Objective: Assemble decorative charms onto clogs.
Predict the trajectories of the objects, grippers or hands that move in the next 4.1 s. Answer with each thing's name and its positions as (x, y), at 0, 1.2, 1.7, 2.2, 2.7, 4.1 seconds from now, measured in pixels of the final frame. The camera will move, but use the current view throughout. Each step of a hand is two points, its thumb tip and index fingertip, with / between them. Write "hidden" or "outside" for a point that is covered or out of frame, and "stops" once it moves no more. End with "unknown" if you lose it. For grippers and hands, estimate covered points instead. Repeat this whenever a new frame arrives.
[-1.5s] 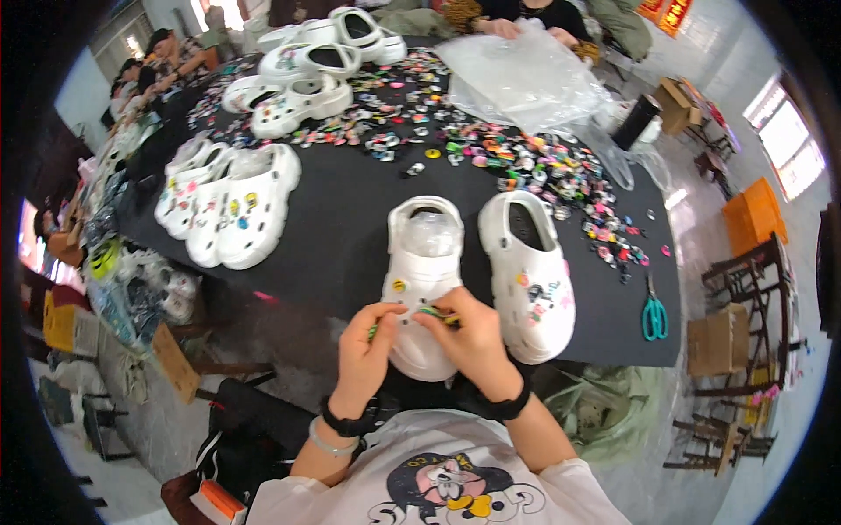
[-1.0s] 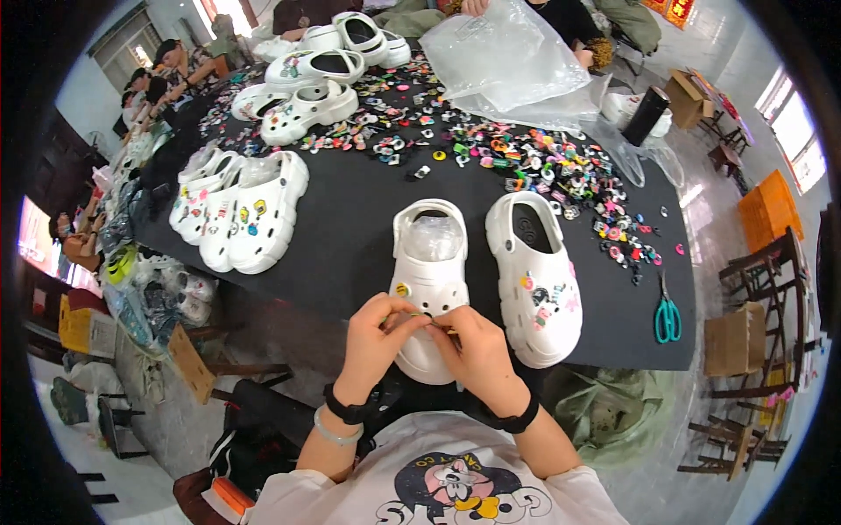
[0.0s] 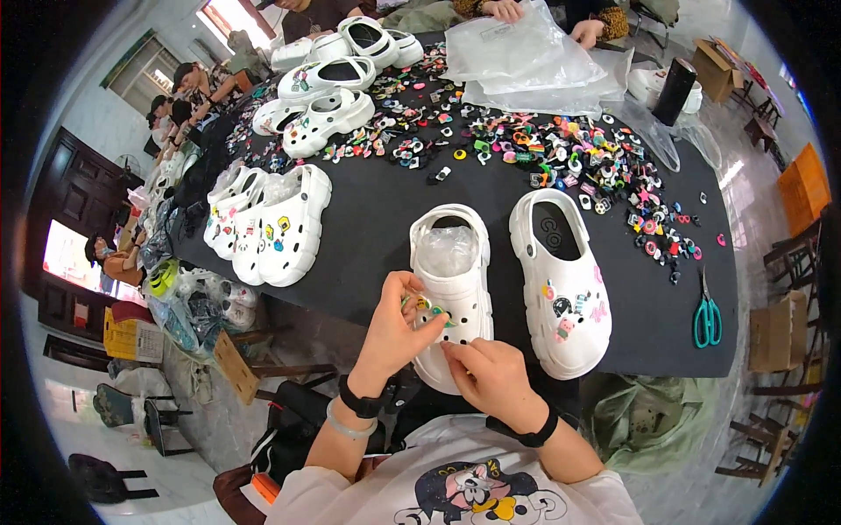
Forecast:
small green charm: (420, 306) (399, 351) (488, 313) (481, 304) (477, 302) (470, 308)
left hand: (443, 320)/(419, 288) (344, 329)/(411, 309) (433, 362)/(416, 314) (476, 351)/(421, 281) (471, 350)/(419, 282) (462, 350)/(411, 285)
right hand: (455, 359)/(451, 345) (449, 377)/(446, 356) (492, 318)/(487, 308) (489, 302)/(486, 295) (483, 298)/(479, 290) (462, 304)/(481, 297)

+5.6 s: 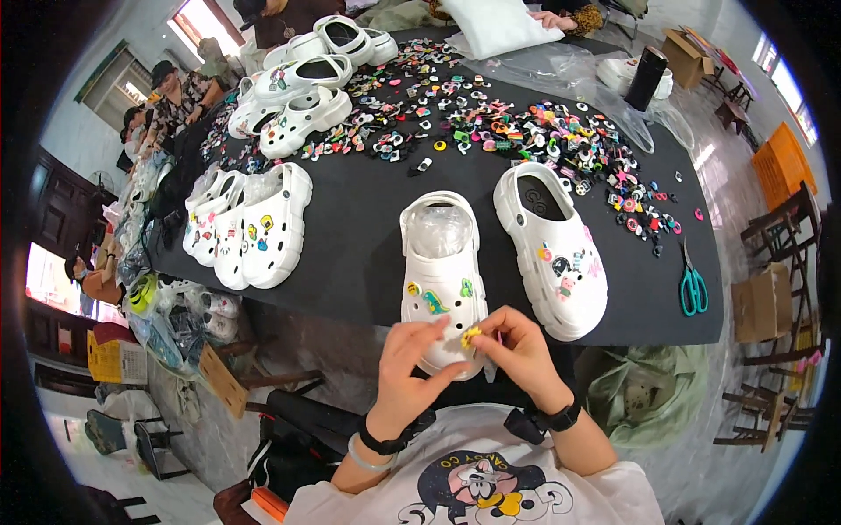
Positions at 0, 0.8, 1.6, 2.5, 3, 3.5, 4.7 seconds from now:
yellow sun charm: (470, 336) (461, 305) (463, 308) (467, 327) (451, 321) (458, 324) (444, 325)
left hand: (460, 363)/(453, 332) (437, 320)/(444, 306) (416, 326)/(406, 285) (459, 334)/(411, 280) (442, 328)/(407, 280) (462, 332)/(406, 273) (441, 327)/(404, 272)
right hand: (471, 342)/(474, 333) (466, 309)/(474, 304) (466, 312)/(478, 310) (467, 333)/(482, 331) (457, 329)/(475, 325) (464, 329)/(470, 319) (517, 304)/(485, 300)

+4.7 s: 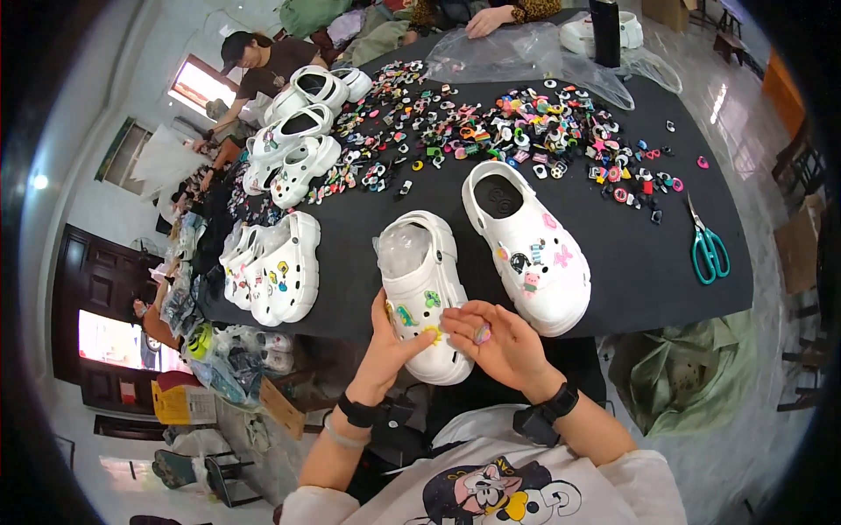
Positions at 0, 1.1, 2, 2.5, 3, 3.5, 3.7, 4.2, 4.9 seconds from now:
white clog with plastic stuffing: (423, 294) (417, 298) (426, 297) (430, 296) (433, 295) (430, 295) (433, 293) (429, 297) (383, 287)
teal dinosaur charm: (406, 316) (406, 316) (406, 316) (419, 316) (422, 313) (419, 314) (423, 315) (416, 315) (371, 298)
small green charm: (432, 299) (432, 299) (432, 299) (444, 300) (451, 296) (446, 298) (449, 298) (442, 299) (394, 282)
yellow sun charm: (434, 335) (442, 335) (442, 335) (449, 336) (454, 330) (448, 333) (452, 333) (442, 336) (395, 318)
pink and lilac oval charm: (482, 335) (397, 335) (408, 337) (426, 337) (426, 331) (420, 334) (427, 331) (409, 337) (366, 321)
left hand: (432, 337)/(398, 290) (413, 344)/(405, 340) (416, 347)/(410, 344) (430, 340)/(398, 317) (436, 336)/(409, 312) (426, 337)/(412, 312) (432, 334)/(413, 312) (409, 346)/(399, 310) (423, 357)/(350, 317)
right hand: (497, 305)/(463, 307) (484, 325)/(473, 292) unknown

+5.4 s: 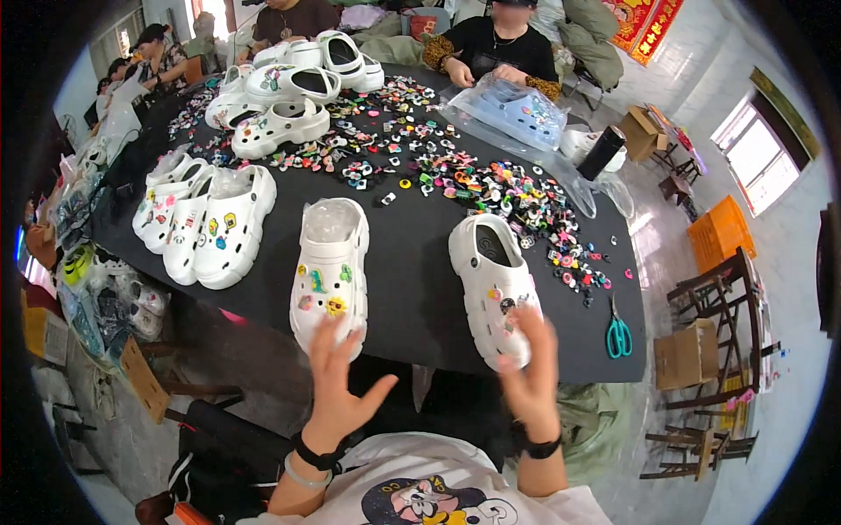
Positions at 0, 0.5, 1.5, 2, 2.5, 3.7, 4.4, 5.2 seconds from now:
white clog with black insole: (497, 289) (482, 302) (430, 328) (429, 329) (433, 323) stops
black and white round charm: (507, 304) (474, 310) (409, 351) (397, 344) (456, 401) (492, 354) hidden hidden
orange and pink charm: (494, 293) (463, 296) (429, 320) (407, 334) (407, 334) (401, 324) hidden hidden
pink heart charm: hidden (514, 294) (459, 335) (465, 330) (465, 330) (465, 330) (465, 330) (472, 326)
pink pig charm: (494, 329) (475, 332) (443, 356) (423, 370) stops
blue striped charm: (509, 311) (493, 316) (434, 355) (446, 350) stops
left hand: (387, 378)/(356, 327) (479, 354)/(454, 299) (424, 355)/(398, 365) (389, 339)/(394, 354) (453, 412)/(442, 405) (390, 314)/(399, 334) (455, 397)/(448, 386) (464, 317)/(450, 320)
right hand: (498, 354)/(520, 313) (506, 345)/(516, 314) (465, 379)/(470, 349) (466, 377)/(470, 346) (454, 417)/(455, 387) (502, 355)/(496, 349) (490, 382)/(473, 399) (454, 336)/(471, 334)

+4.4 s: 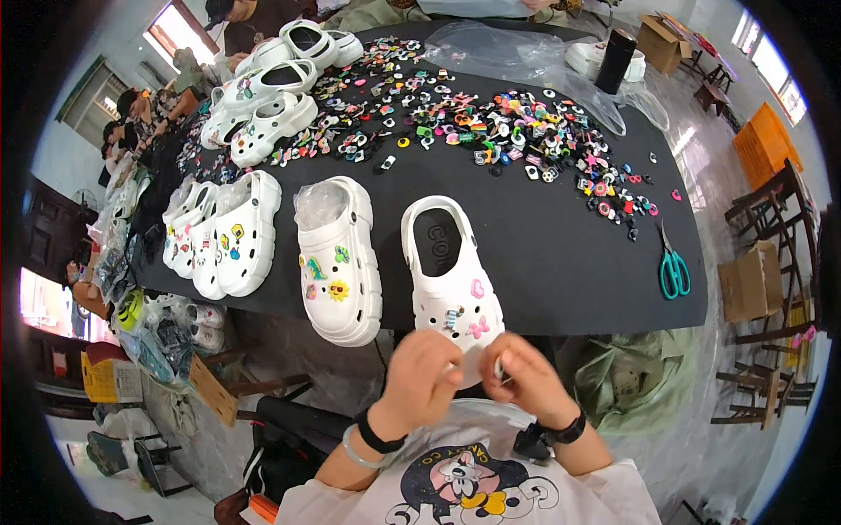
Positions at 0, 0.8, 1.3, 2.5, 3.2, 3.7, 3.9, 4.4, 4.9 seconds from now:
pink heart charm: (477, 289) (481, 287) (507, 269) (513, 280) (511, 281) (510, 283) (507, 284) (504, 285) (514, 282)
pink pig charm: (432, 344) (432, 344) (432, 344) (398, 309) (423, 304) (425, 304) (424, 305) (436, 305) (424, 307)
left hand: (468, 372)/(458, 360) (475, 276)/(464, 281) (469, 276)/(457, 265) (403, 315)/(410, 311) (426, 310)/(424, 314) (429, 309)/(422, 320) (426, 309)/(422, 310) (439, 316)/(426, 307) (441, 323)/(425, 315)
right hand: (506, 351)/(492, 370) (468, 299)/(491, 292) (518, 260)/(498, 277) (525, 278)/(512, 283) (519, 281)/(509, 285) (517, 283)/(508, 288) (512, 287)/(504, 290) (508, 289)/(502, 294) (518, 282)/(510, 285)

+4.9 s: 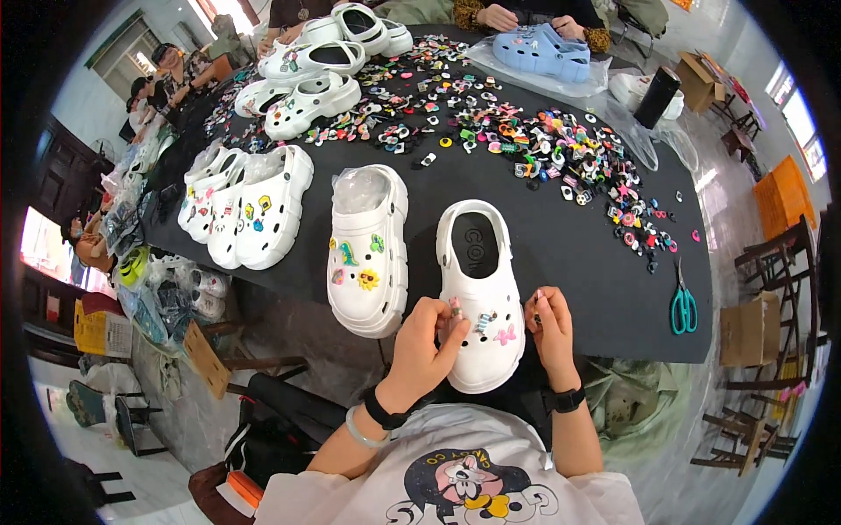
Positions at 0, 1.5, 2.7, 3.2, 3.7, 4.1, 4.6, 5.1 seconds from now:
pink heart charm: (539, 295) (539, 294) (529, 348) (536, 347) (534, 347) (529, 343) (533, 339) (527, 331)
blue striped charm: (484, 323) (463, 319) (475, 324) (476, 324) (478, 322) (479, 316) (486, 314) (490, 312)
left hand: (464, 325)/(449, 316) (465, 326)/(460, 320) (466, 332)/(481, 309) (460, 325)/(476, 312) (473, 326)/(482, 301) (469, 318)/(453, 277) (479, 318)/(466, 293) (475, 322)/(462, 302)
right hand: (540, 296)/(531, 298) (542, 295)/(531, 298) (528, 346)/(522, 348) (536, 343)/(528, 344) (532, 347)/(525, 346) (526, 343)/(521, 342) (531, 337)/(526, 336) (521, 335)/(519, 330)

